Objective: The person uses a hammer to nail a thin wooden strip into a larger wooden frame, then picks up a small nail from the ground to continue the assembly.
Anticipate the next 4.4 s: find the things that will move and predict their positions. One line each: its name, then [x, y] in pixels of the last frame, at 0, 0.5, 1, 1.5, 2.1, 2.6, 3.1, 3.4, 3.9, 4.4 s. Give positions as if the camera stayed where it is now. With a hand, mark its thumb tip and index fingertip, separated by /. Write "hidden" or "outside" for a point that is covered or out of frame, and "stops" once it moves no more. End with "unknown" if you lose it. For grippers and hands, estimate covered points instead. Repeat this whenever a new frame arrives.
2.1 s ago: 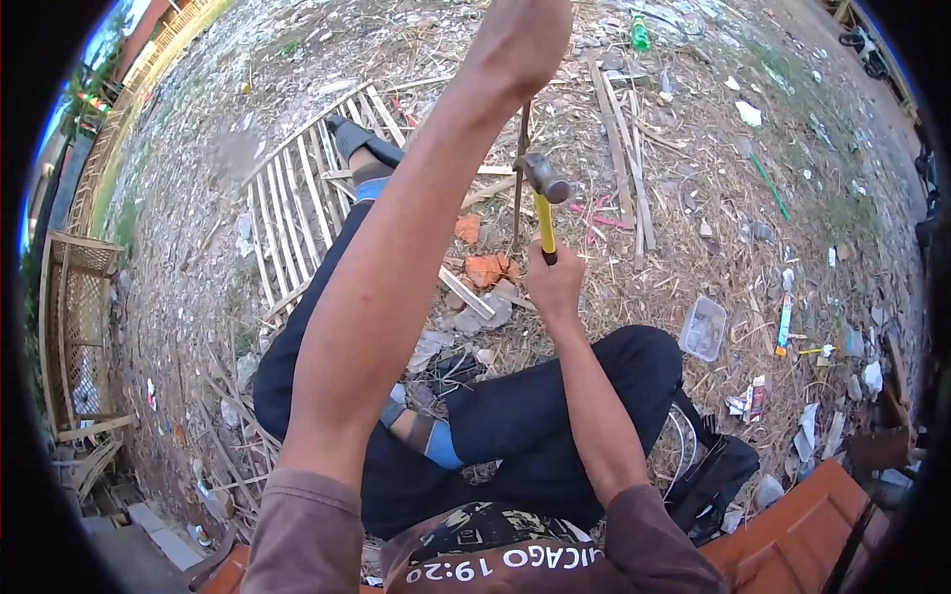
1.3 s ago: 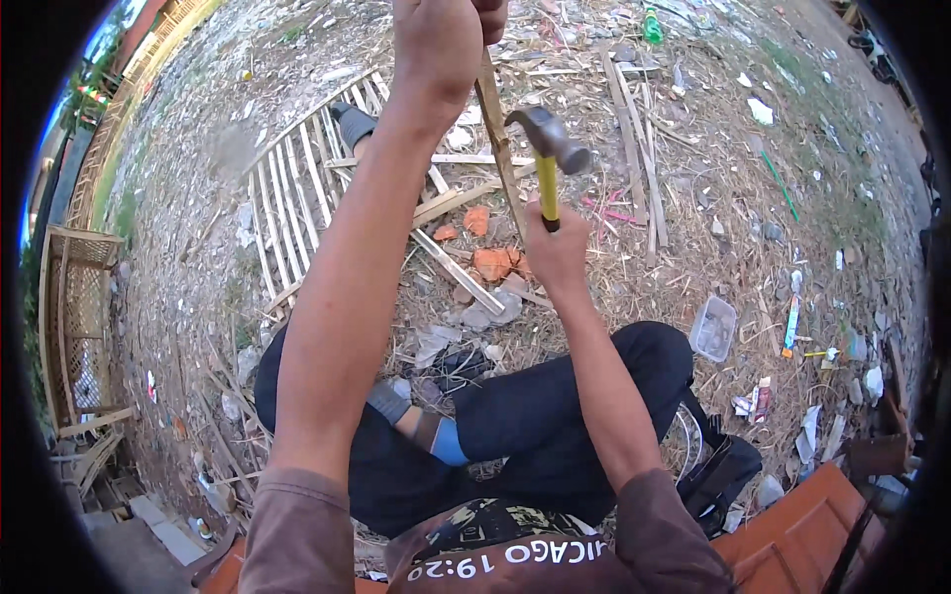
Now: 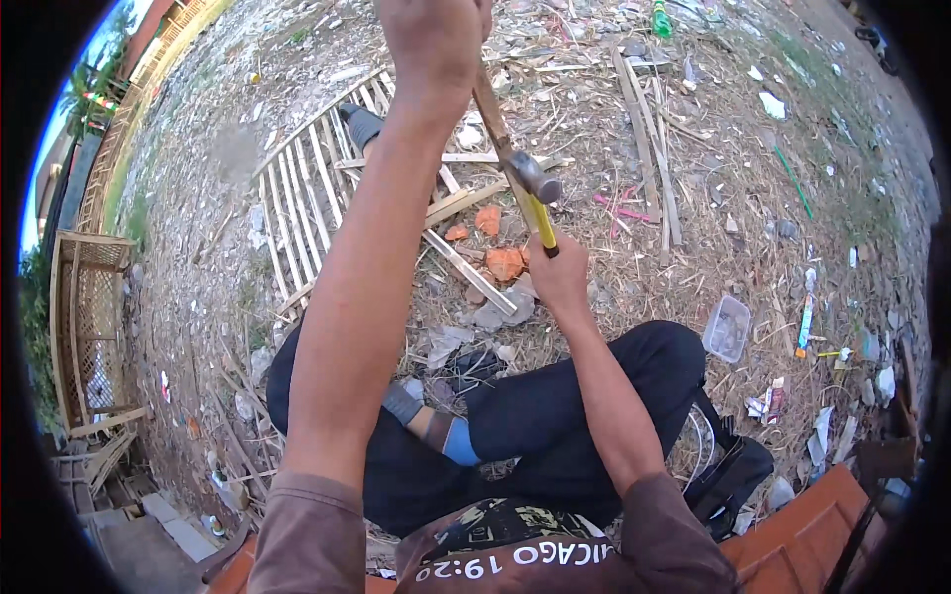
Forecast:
claw hammer with yellow and black handle: [542, 223] [569, 226] [553, 268] [528, 254] [511, 215] [512, 223] [563, 258] [579, 250] [557, 252] [566, 249]
thin wooden strip: [498, 134] [446, 207] [405, 265] [482, 230] [483, 202] stops
left hand: outside [229, 102]/[305, 131] [237, 71]/[278, 94] [399, 124]/[400, 123] [500, 317]/[506, 325] [505, 313]/[504, 322] [511, 315]/[504, 322] [510, 315]/[501, 323] [502, 314]/[494, 307] [506, 319]/[503, 300]
right hand: [533, 233]/[539, 248] [553, 242]/[550, 262] [529, 292]/[520, 299] [498, 292]/[507, 297] [489, 236]/[494, 242] [489, 245]/[492, 244] [555, 286]/[556, 283] [563, 274]/[564, 279] [559, 273]/[571, 262] [568, 269]/[577, 255]

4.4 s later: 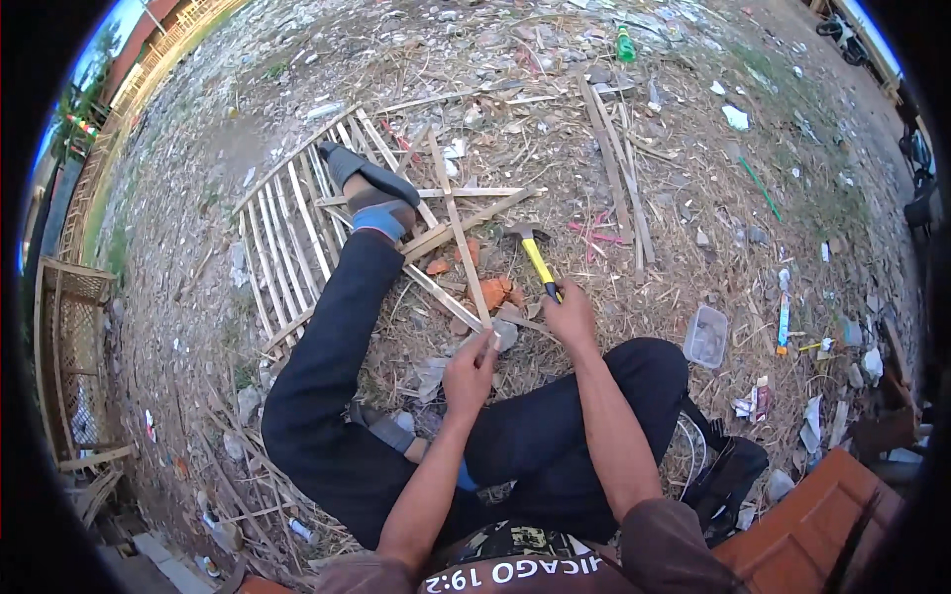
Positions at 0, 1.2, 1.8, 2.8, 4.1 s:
left hand: [492, 347]/[487, 330] [502, 361]/[491, 327] [466, 425]/[461, 390] [486, 349]/[489, 321] [478, 347]/[480, 323]
right hand: [549, 295]/[556, 281] [494, 325]/[489, 307] [497, 325]/[488, 304] [695, 324]/[697, 322] [584, 297]/[575, 285]

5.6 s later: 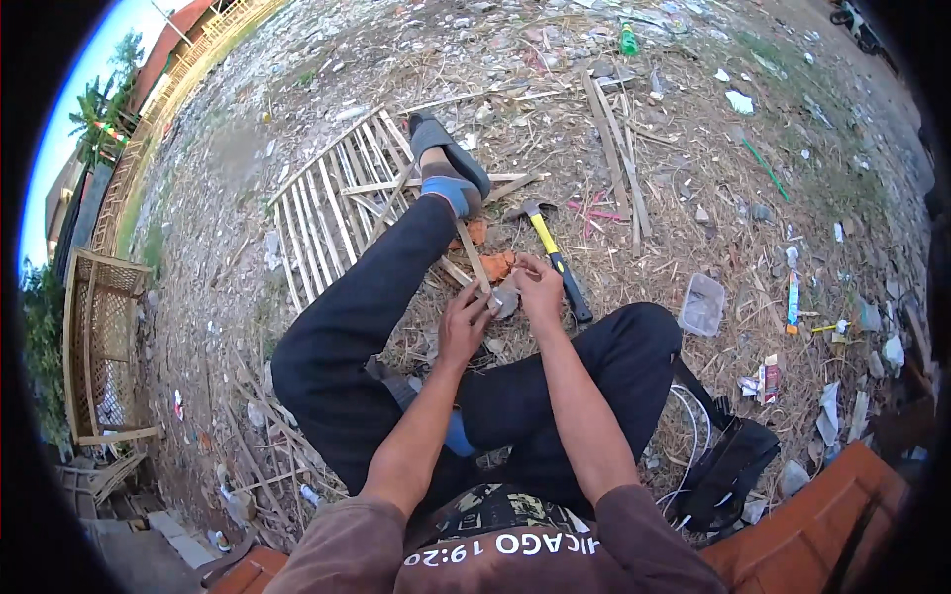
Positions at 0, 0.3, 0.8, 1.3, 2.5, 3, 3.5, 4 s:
small metal nail: [513, 267] [506, 273] [508, 275] [494, 290] [487, 288] [495, 286] stops
right hand: [515, 270]/[521, 254] [505, 277]/[510, 262] [509, 273]/[506, 274] [495, 293]/[497, 284] [488, 291]/[491, 286] [495, 287]/[495, 281] [501, 295]/[502, 288] [502, 296]/[500, 289]

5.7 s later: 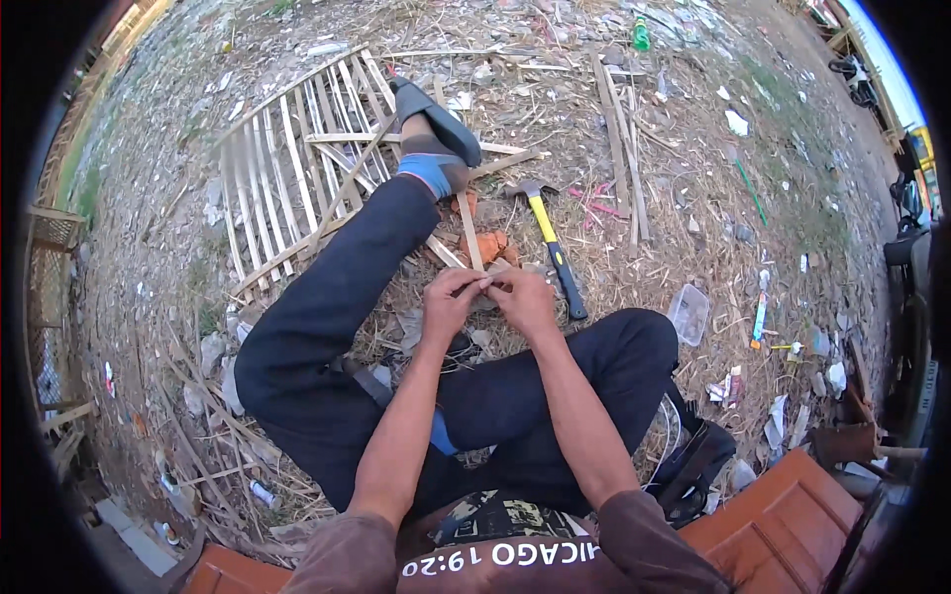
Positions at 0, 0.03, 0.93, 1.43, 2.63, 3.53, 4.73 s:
claw hammer with yellow and black handle: [551, 241] [551, 241] [556, 248] [520, 338] [535, 329] [511, 339] [525, 416]
thin wooden strip: [462, 203] [463, 203] [462, 208] [463, 205] [463, 205] [461, 204] [474, 240]
left hand: [483, 284]/[480, 274] [482, 284]/[479, 275] [483, 283]/[477, 274] [485, 286]/[481, 274] [489, 285]/[485, 276] [487, 293]/[482, 275] [483, 255]/[464, 213]
right hand: [489, 289]/[489, 282] [489, 289]/[490, 282] [559, 286]/[572, 266] [524, 383]/[538, 360] [531, 378]/[548, 350] [520, 383]/[532, 357] [512, 464]/[520, 432]

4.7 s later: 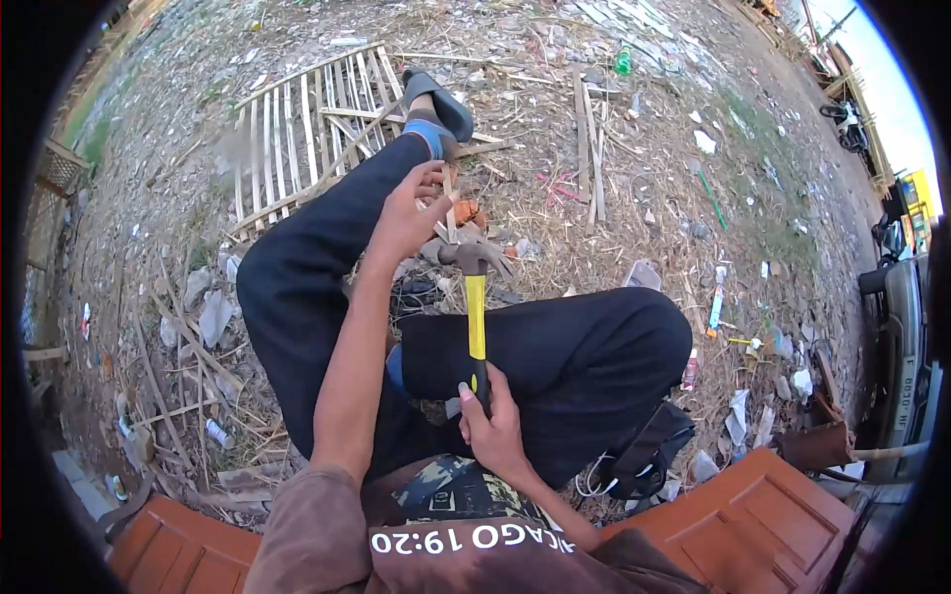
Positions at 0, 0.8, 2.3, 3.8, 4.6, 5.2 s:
claw hammer with yellow and black handle: [477, 339] [540, 360] [476, 290] [497, 300] [490, 293] [484, 293]
left hand: [453, 199]/[442, 167] [415, 155]/[414, 138] [454, 251]/[453, 244] [460, 256]/[456, 234] stops
right hand: [461, 390]/[472, 364] [502, 409]/[515, 389] [474, 334]/[486, 317] [488, 337]/[498, 322] [483, 330]/[495, 315] [477, 331]/[489, 315]

